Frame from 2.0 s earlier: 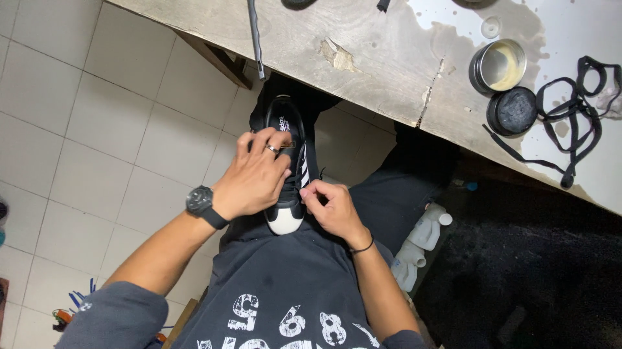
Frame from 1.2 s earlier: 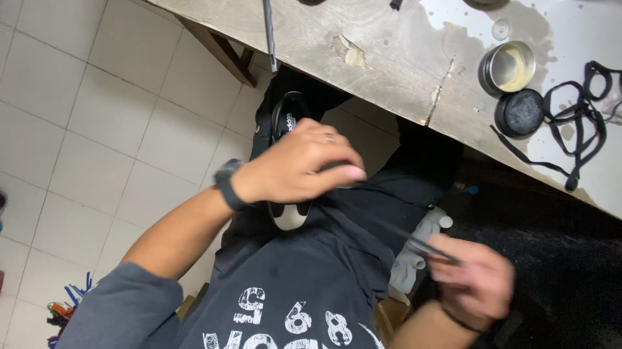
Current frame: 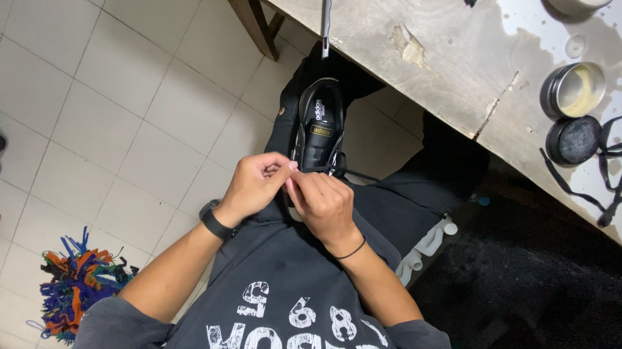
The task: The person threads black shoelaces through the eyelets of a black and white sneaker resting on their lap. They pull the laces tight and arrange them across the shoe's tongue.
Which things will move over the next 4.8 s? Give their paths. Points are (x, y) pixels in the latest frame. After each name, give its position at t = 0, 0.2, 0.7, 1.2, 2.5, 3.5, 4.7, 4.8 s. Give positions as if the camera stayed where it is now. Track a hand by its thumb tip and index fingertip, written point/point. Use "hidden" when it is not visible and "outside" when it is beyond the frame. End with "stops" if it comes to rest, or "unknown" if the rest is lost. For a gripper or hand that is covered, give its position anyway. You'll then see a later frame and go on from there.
black shoelace in the sneaker: (299, 171) (296, 172) (300, 171) (303, 171) (334, 167) (347, 172) (340, 168) (338, 166)
left hand: (289, 165)/(296, 171) (283, 164)/(282, 173) (290, 164)/(283, 177) (296, 165)/(289, 162) (298, 168)/(292, 171) (295, 174)/(303, 172) (332, 168)/(324, 165) (334, 158)/(331, 156)
right hand: (291, 178)/(291, 180) (295, 177)/(298, 176) (304, 162)/(306, 158) (305, 164)/(306, 162) (367, 173)/(372, 168) (426, 186)/(431, 197) (360, 167)/(361, 156) (352, 164)/(350, 161)

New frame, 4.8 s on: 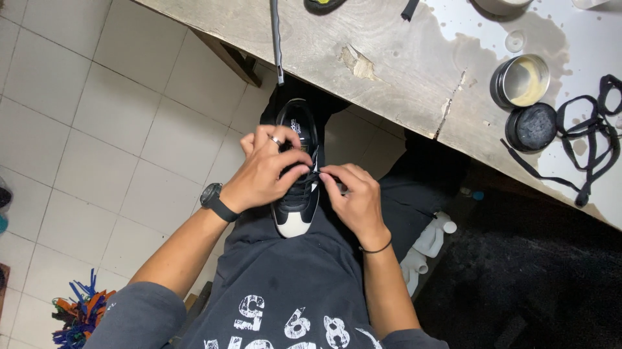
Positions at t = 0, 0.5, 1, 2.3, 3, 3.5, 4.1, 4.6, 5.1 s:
black shoelace in the sneaker: (311, 177) (306, 182) (302, 179) (243, 159) (323, 183) (369, 203) (286, 181) (282, 186) (281, 182)
left hand: (306, 170)/(303, 169) (305, 173)/(303, 171) (306, 167)/(301, 166) (21, 155)/(16, 138) (369, 200)/(389, 188) (244, 148)/(256, 145) (267, 177)/(274, 188) (268, 182)/(259, 196) (271, 175)/(262, 188)
right hand: (324, 174)/(322, 171) (318, 172)/(317, 172) (306, 184)/(309, 178) (322, 177)/(317, 167) (330, 208)/(325, 199) (607, 278)/(579, 292) (273, 190)/(273, 189) (292, 172)/(292, 170) (282, 175)/(282, 169)

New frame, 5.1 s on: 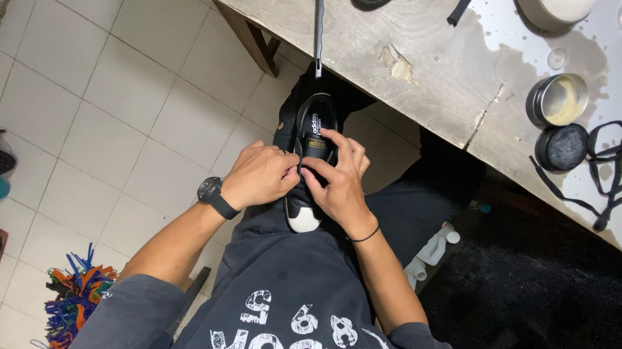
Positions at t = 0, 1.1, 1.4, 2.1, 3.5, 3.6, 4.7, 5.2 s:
black and white sneaker: (311, 163) (319, 165) (319, 165) (319, 166) (331, 144) (330, 145) (327, 152) (331, 160)
black shoelace in the sneaker: (302, 176) (322, 175) (325, 174) (332, 173) (343, 168) (342, 165) (334, 170) (340, 169)
left hand: (293, 168)/(281, 180) (294, 181)/(295, 179) (289, 176)/(292, 170) (308, 185)/(302, 168) (310, 161)/(313, 153) (318, 168)/(316, 163) (316, 179)/(324, 172) (320, 185)/(323, 183)
right hand: (304, 169)/(305, 164) (443, 179)/(435, 180) (368, 179)/(378, 163) (401, 180)/(405, 193) (392, 213)/(401, 201) (348, 201)/(351, 196) (331, 184)/(336, 184) (347, 185)/(349, 190)

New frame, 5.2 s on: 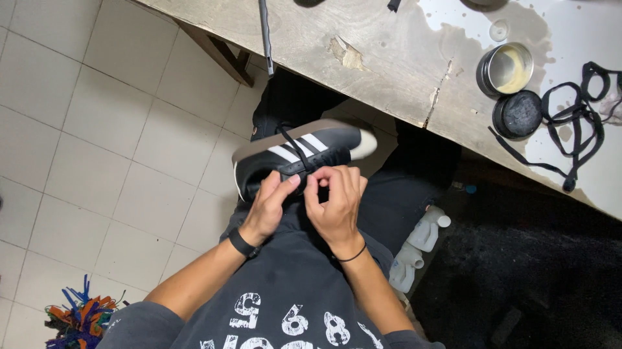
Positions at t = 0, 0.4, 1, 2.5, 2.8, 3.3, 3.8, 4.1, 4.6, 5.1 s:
black and white sneaker: (301, 157) (278, 162) (281, 184) (284, 180) stops
black shoelace in the sneaker: (305, 163) (296, 181) (288, 188) (312, 183) (327, 184) (295, 178) (294, 184) (293, 184) (287, 189) (288, 187)
left hand: (294, 183)/(297, 181) (277, 134)/(276, 149) (291, 154)/(279, 165) (278, 179)/(283, 164) (277, 175)/(278, 166) (291, 167)/(293, 158) (293, 175)/(299, 173) (296, 176)/(301, 173) (299, 165)/(299, 168) (295, 165)/(290, 162)
right hand: (314, 177)/(317, 182) (365, 174)/(372, 172) (337, 196)/(352, 210) (427, 180)/(431, 195) (485, 187)/(476, 205) (332, 171)/(329, 164) (312, 172)/(312, 173) (310, 175)/(308, 174) (301, 179)/(300, 172) (301, 185)/(311, 184)

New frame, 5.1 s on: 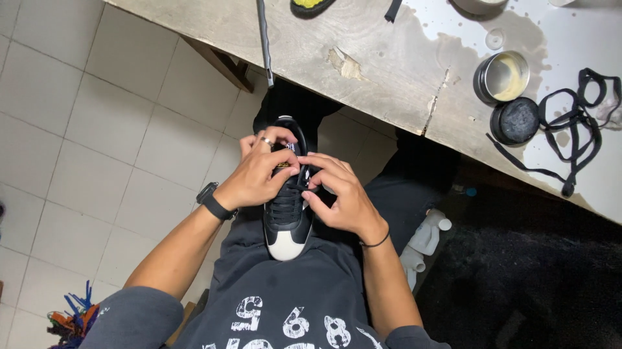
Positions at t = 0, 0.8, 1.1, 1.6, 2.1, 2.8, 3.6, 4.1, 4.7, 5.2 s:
black and white sneaker: (288, 190) (287, 172) (287, 196) (285, 180) (303, 188) (308, 191) (305, 194) (298, 188) (248, 141) (304, 197)
black shoelace in the sneaker: (289, 194) (292, 200) (293, 202) (303, 178) (336, 183) (317, 198) (304, 202) (299, 194) (254, 170) (358, 226)
left hand: (296, 173)/(291, 170) (299, 229)/(316, 217) (307, 158)/(298, 151) (275, 150)/(267, 167) (301, 155)/(274, 172) (302, 198)/(302, 178) (304, 183)/(298, 178) (278, 173)/(281, 183) (222, 164)/(231, 143) (304, 188)/(286, 184)
right hand: (302, 193)/(311, 191) (299, 201)/(307, 164) (298, 195)/(317, 185) (346, 186)/(344, 199) (552, 224)/(535, 234) (329, 190)/(326, 190) (310, 201)/(305, 196) (291, 242)/(287, 238) (295, 244)/(306, 248) (539, 297)/(507, 312)

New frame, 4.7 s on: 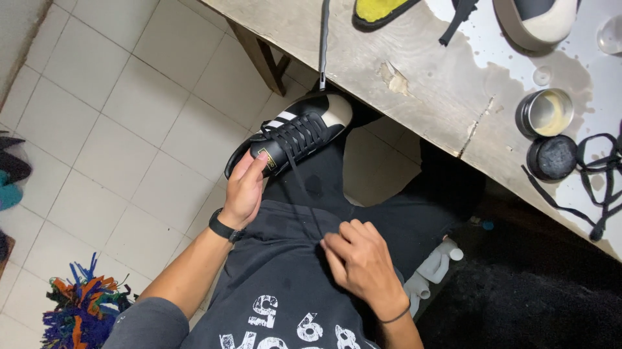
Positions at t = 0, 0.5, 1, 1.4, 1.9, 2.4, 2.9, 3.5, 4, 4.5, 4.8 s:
black and white sneaker: (292, 138) (336, 198) (346, 191) (346, 189) (347, 187) (348, 192) (343, 193) (328, 195) (317, 192) stops
black shoelace in the sneaker: (294, 165) (390, 234) (363, 202) (361, 198) (359, 196) (354, 197) (352, 196) (348, 184) (330, 184) (327, 188) (325, 189)
left hand: (264, 154)/(275, 137) (337, 190)/(321, 183) (346, 197)/(358, 188) (350, 206)/(360, 186) (346, 204)/(356, 186) (341, 200)/(343, 189) (328, 192)/(327, 184) (330, 166)/(334, 160) (324, 168)/(328, 161) (329, 175)/(331, 171) (328, 176)/(329, 174)
right hand: (323, 242)/(333, 248) (575, 330)/(538, 341) (374, 206)/(376, 191) (361, 199)/(364, 205) (354, 196)/(362, 202) (352, 190)/(351, 184) (400, 175)/(401, 178) (469, 184)/(463, 189) (367, 176)/(368, 164) (345, 175)/(344, 177) (345, 176)/(343, 165)

